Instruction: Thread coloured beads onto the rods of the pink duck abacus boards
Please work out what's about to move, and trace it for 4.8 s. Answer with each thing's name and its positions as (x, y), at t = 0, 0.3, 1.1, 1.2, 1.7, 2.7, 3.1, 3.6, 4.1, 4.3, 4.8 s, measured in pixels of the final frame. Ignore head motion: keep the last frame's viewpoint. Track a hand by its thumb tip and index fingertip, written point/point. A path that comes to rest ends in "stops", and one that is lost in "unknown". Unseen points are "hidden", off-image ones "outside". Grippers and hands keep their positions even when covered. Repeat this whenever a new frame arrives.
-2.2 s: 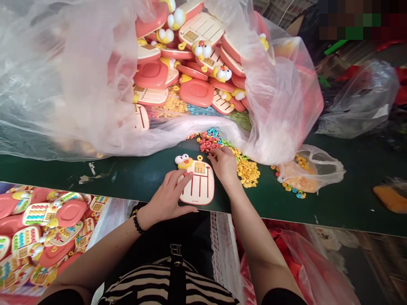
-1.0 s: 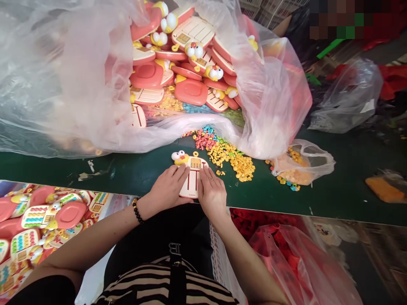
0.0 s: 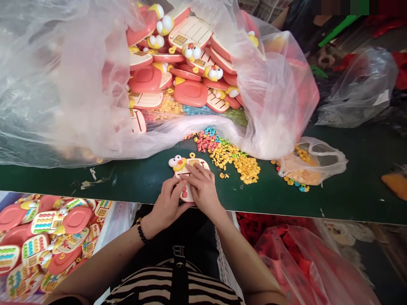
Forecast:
left hand: (191, 199)/(189, 182) (189, 197)/(186, 174) (196, 197)/(192, 170) (196, 197)/(192, 169) (195, 197)/(193, 173) (190, 192)/(187, 164) (195, 196)/(190, 168) (202, 196)/(199, 174) (201, 195)/(196, 166) (199, 197)/(199, 181) (198, 200)/(198, 184)
right hand: (190, 181)/(179, 177) (218, 158)/(210, 155) (204, 164)/(198, 159) (204, 164)/(197, 159) (205, 163)/(198, 161) (187, 182)/(184, 166) (222, 176)/(218, 170) (206, 159)/(200, 157) (198, 180)/(192, 168) (222, 173)/(221, 168) (206, 159)/(201, 158)

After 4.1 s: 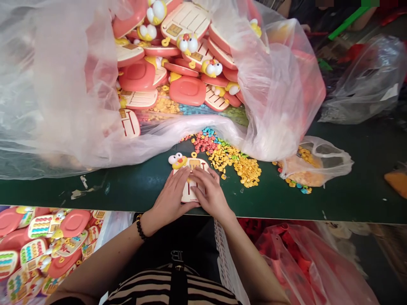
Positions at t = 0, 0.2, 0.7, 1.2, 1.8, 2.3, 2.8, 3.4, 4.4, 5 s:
left hand: (199, 203)/(193, 172) (198, 205)/(197, 187) (196, 207)/(196, 191) (193, 208)/(194, 193) (192, 211)/(192, 194) (192, 210)/(192, 194) (192, 211)/(191, 188) (196, 213)/(195, 178) (201, 208)/(192, 172) (199, 210)/(200, 184)
right hand: (195, 187)/(190, 174) (221, 179)/(220, 173) (205, 164)/(199, 163) (210, 158)/(203, 156) (209, 155)/(202, 151) (203, 179)/(195, 177) (205, 183)/(198, 177) (214, 172)/(212, 168) (195, 192)/(187, 179) (207, 174)/(202, 169)

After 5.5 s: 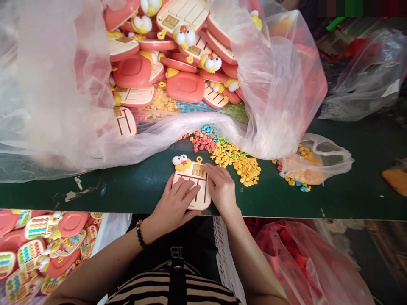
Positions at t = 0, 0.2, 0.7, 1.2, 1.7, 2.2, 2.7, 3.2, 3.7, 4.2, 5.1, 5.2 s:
left hand: (200, 210)/(198, 189) (200, 210)/(199, 188) (201, 208)/(199, 185) (194, 203)/(190, 176) (204, 210)/(197, 178) (201, 211)/(195, 180) (201, 211)/(195, 180) (203, 209)/(197, 181) (203, 208)/(197, 181) (204, 209)/(196, 179) (201, 210)/(202, 183) (201, 212)/(202, 182)
right hand: (209, 173)/(199, 165) (210, 171)/(204, 165) (201, 188)/(202, 169) (193, 196)/(190, 172) (216, 137)/(206, 124) (209, 135)/(204, 134) (219, 131)/(213, 129) (217, 131)/(213, 130) (205, 173)/(199, 166) (205, 179)/(199, 171) (211, 142)/(207, 142) (211, 142)/(207, 142)

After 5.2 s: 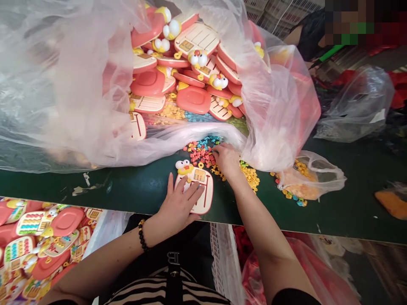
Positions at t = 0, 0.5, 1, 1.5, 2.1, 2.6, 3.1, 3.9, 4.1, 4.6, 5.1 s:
blue bead: hidden (201, 188) hidden hidden hidden hidden hidden (199, 204) stops
blue bead: hidden hidden (206, 188) (206, 188) (208, 186) (208, 184) (204, 184) (198, 183) hidden hidden hidden
left hand: (201, 218)/(204, 188) (203, 217)/(205, 190) (200, 216)/(203, 195) (198, 213)/(201, 197) (196, 212)/(200, 199) (196, 212)/(199, 196) (196, 212)/(199, 195) (199, 215)/(199, 188) (204, 214)/(203, 183) (200, 209)/(201, 186) (202, 216)/(203, 190)
right hand: (213, 151)/(210, 151) (210, 181)/(203, 177) (214, 152)/(210, 154) (211, 172)/(207, 174) (205, 185)/(201, 182) (210, 185)/(209, 179) (210, 183)/(207, 180) (209, 179)/(204, 171) (206, 188)/(202, 176) (203, 198)/(199, 180) (215, 150)/(210, 150)

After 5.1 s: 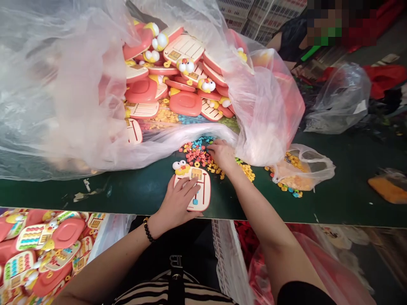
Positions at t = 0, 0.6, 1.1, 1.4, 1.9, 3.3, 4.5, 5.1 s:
blue bead: hidden (192, 180) (192, 180) (192, 180) (197, 193) (196, 196) stops
green bead: hidden hidden hidden hidden hidden hidden (204, 182) (204, 202)
right hand: (210, 148)/(205, 149) (206, 170)/(204, 171) (203, 184)/(196, 172) (200, 193)/(202, 174) (201, 194)/(198, 178) (206, 173)/(201, 174) (206, 172)/(200, 169) (223, 157)/(213, 157)

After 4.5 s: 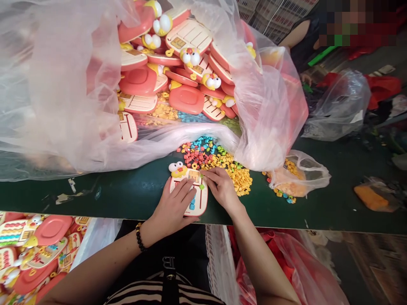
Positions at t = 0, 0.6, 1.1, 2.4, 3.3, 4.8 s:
green bead: (202, 186) (200, 208) stops
right hand: (205, 177)/(198, 172) (223, 161)/(212, 161) (208, 166)/(205, 164) (231, 170)/(226, 169) (210, 179)/(205, 174) (214, 179)/(208, 179)

